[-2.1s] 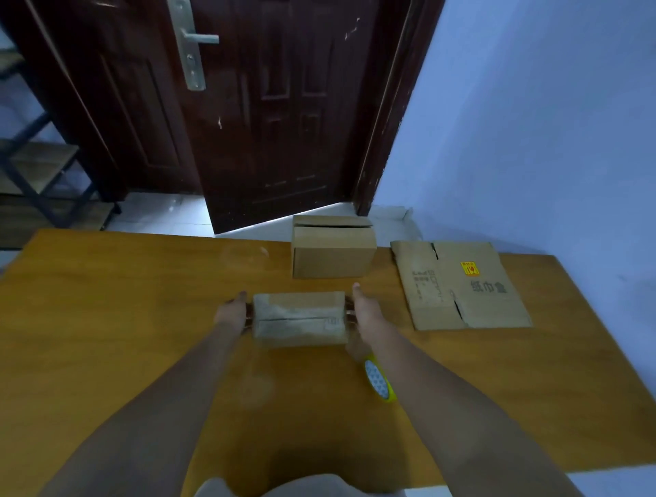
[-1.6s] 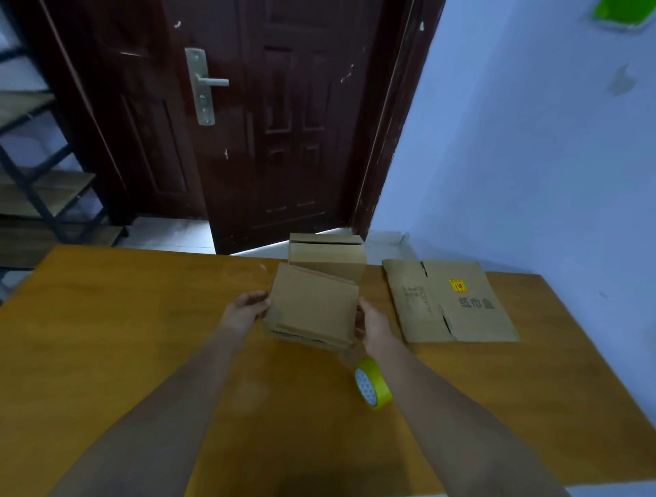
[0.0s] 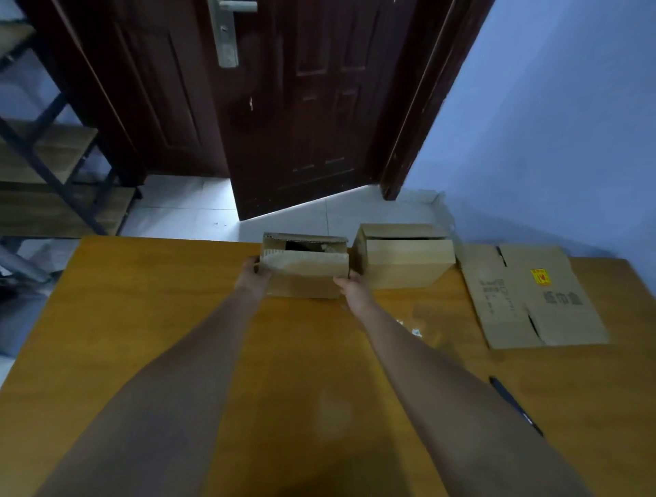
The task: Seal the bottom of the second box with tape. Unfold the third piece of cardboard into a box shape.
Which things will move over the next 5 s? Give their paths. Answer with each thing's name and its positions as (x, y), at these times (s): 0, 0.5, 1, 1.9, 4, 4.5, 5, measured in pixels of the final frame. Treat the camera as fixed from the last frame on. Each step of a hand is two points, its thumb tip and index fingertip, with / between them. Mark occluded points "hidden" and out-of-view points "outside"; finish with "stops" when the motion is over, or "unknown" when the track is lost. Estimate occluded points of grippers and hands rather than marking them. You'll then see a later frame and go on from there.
printed cardboard box with yellow sticker: (529, 294) (529, 294) (529, 294) (533, 299) (338, 392) (353, 415) (350, 430)
left hand: (272, 262)/(261, 258) (304, 295)/(293, 290) (497, 310)/(477, 299) (492, 298)/(470, 293) unknown
right hand: (330, 277)/(338, 272) (394, 303)/(394, 308) (554, 307)/(548, 303) (594, 306)/(596, 313) (460, 342)/(422, 343) (453, 348)/(426, 330) (433, 342)/(411, 347)

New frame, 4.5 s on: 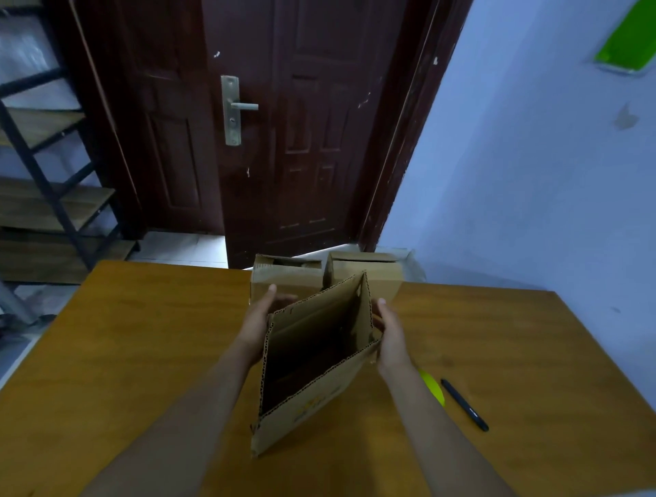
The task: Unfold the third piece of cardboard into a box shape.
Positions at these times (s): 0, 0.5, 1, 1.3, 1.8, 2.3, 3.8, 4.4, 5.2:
left hand: (275, 288)/(299, 302) (259, 309)/(272, 311) (262, 297)/(247, 301) (282, 298)/(276, 322) (247, 299)/(256, 315) (275, 334)/(271, 328) (251, 347)/(259, 342) (253, 333)/(260, 323) (262, 336)/(277, 343)
right hand: (377, 298)/(366, 301) (370, 307)/(354, 310) (374, 326)/(371, 314) (358, 335)/(360, 327) (362, 314)/(378, 299) (355, 323)/(352, 320) (387, 345)/(374, 345) (379, 336)/(374, 338) (353, 347)/(351, 348)

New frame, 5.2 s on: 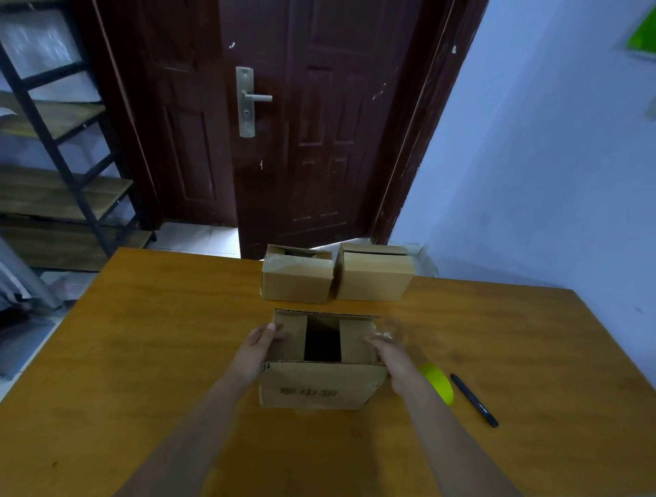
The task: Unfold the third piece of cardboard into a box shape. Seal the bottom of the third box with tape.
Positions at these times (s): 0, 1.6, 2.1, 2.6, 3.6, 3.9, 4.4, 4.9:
yellow-green tape roll: (436, 385) (436, 385) (432, 391) (430, 396) (412, 357) (399, 361) (386, 320) (373, 307)
left hand: (272, 323)/(287, 331) (327, 351)/(320, 333) (327, 353)/(319, 335) (329, 350)/(321, 333) (373, 310)/(375, 317) (343, 327)/(339, 326) (337, 273)/(334, 267) (313, 273)/(314, 267)
right hand: (362, 338)/(360, 339) (398, 336)/(397, 328) unknown

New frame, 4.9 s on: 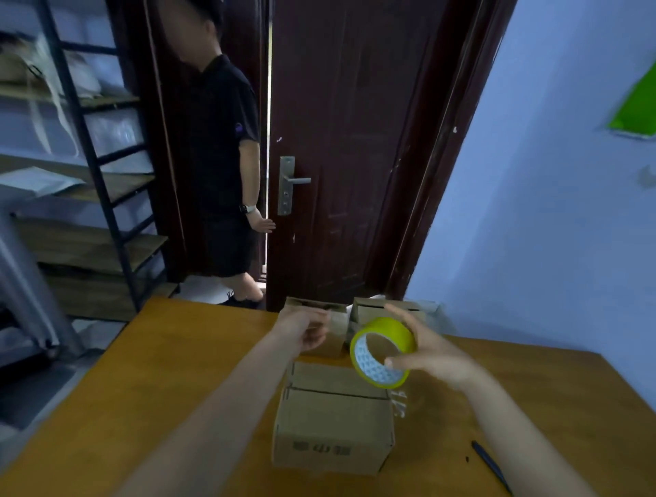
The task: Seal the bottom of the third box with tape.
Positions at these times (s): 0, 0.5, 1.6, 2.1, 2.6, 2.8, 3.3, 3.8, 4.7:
yellow-green tape roll: (382, 354) (422, 310) (462, 360) (468, 392) (454, 409) (442, 401) (426, 392) (412, 399) (400, 403)
left hand: (328, 323)/(329, 316) (356, 314)/(355, 309) (322, 350)/(325, 346) (295, 361)/(297, 358) (301, 373)/(298, 365) (290, 374)/(286, 364) (280, 371)/(275, 367) (273, 370)/(269, 363) (267, 373)/(256, 362)
right hand: (382, 365)/(379, 308) (426, 304)/(437, 283) (473, 359)/(470, 338) (491, 412)/(471, 379) (467, 420)/(452, 398) (454, 408)/(441, 391) (434, 392)/(423, 370) (434, 436)/(416, 403) (421, 407)/(397, 382)

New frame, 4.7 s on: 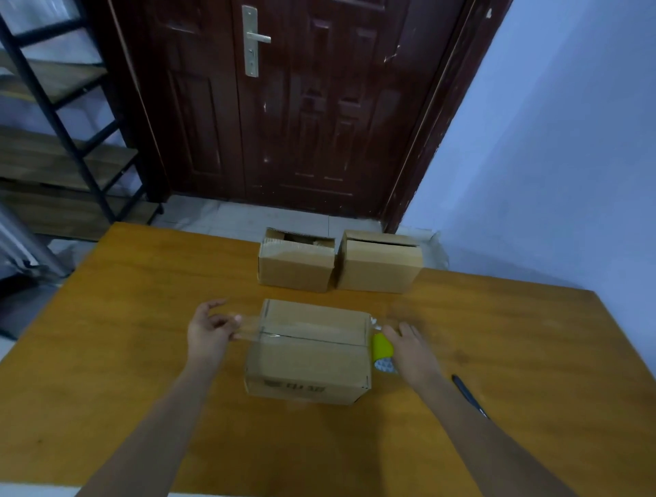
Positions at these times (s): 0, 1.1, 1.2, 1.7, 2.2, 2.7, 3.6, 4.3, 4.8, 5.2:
printed cardboard box with yellow sticker: (310, 349) hidden hidden (324, 346) (326, 344) (328, 344) (340, 343) (338, 340) (342, 331) (346, 332)
yellow-green tape roll: (384, 350) (391, 367) (396, 371) (396, 373) (401, 379) (401, 391) (422, 402) (426, 404) (424, 403) (430, 406)
black pen-shaped cutter: (470, 398) (470, 398) (470, 398) (470, 398) (470, 398) (470, 398) (470, 398) (470, 398) (457, 372) (421, 369)
right hand: (406, 351)/(383, 324) (404, 370)/(395, 338) (408, 374)/(403, 346) (394, 369)/(389, 348) (399, 367)/(411, 386) (381, 375)/(405, 385) (409, 382)/(427, 405) (445, 375)/(453, 368) (446, 371)/(445, 371) (407, 368)/(399, 366)

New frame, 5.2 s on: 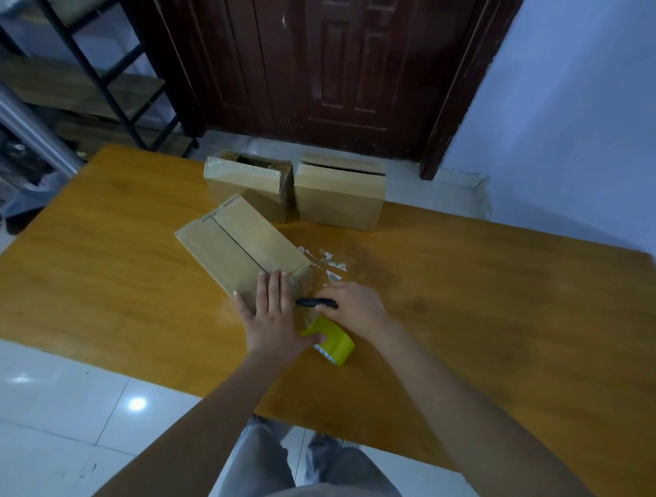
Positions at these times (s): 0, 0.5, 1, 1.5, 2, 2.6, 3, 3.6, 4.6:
printed cardboard box with yellow sticker: (244, 253) (243, 253) (245, 254) (244, 253) (244, 253) (238, 253) (226, 270) (232, 313) (232, 313)
yellow-green tape roll: (330, 341) (327, 338) (328, 339) (322, 341) (320, 344) (330, 326) (329, 304) (320, 313) (298, 285)
black pen-shaped cutter: (322, 302) (330, 292) (387, 320) (393, 331) (393, 331) (393, 331) (393, 331) hidden hidden
left hand: (328, 329)/(279, 269) (327, 326)/(277, 267) (328, 327)/(277, 268) (295, 301)/(281, 276) (282, 295)/(271, 282) (279, 327)/(286, 265) (280, 331)/(292, 270) (324, 246)/(309, 253) (301, 215)/(294, 226)
right hand: (315, 300)/(313, 298) (326, 288)/(328, 287) (371, 311)/(381, 303) (297, 310)/(301, 313) (306, 318)/(315, 326) (326, 286)/(328, 298) (338, 263)/(334, 275) (311, 264)/(317, 270) (290, 285)/(317, 255)

